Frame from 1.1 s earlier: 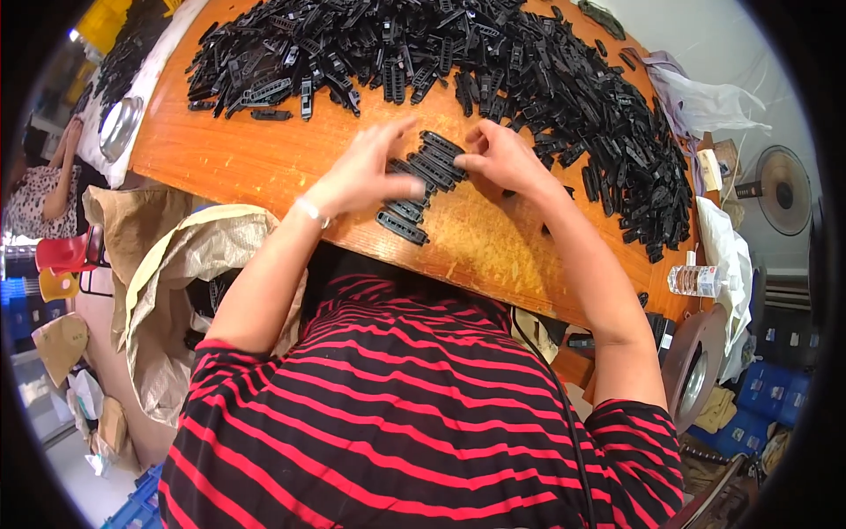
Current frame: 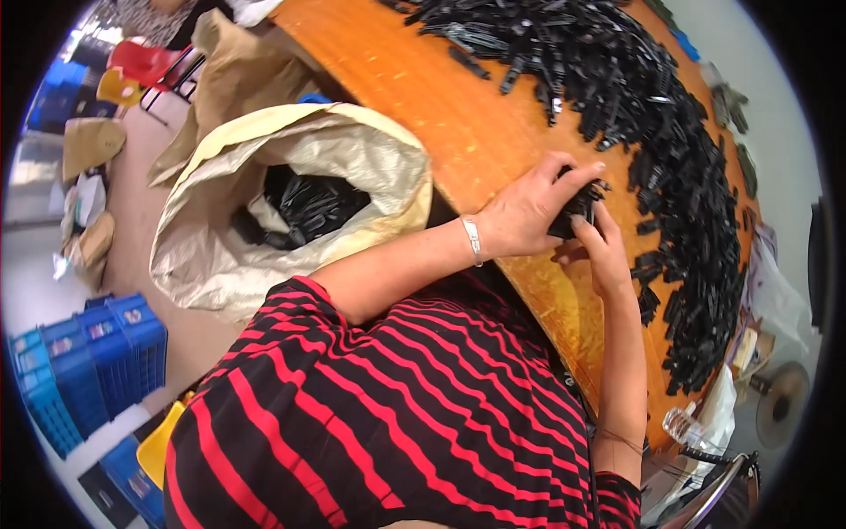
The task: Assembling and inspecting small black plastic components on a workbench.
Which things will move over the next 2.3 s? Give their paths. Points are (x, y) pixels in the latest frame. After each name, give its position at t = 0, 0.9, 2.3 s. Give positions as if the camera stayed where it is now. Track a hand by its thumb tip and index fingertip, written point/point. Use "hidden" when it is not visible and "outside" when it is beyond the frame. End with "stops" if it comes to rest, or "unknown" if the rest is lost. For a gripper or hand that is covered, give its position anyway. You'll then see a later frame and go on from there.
left hand: (562, 234)/(595, 166) (468, 166)/(462, 158) (545, 160)/(568, 144)
right hand: (569, 215)/(564, 202) (539, 243)/(539, 227) (623, 253)/(628, 244)

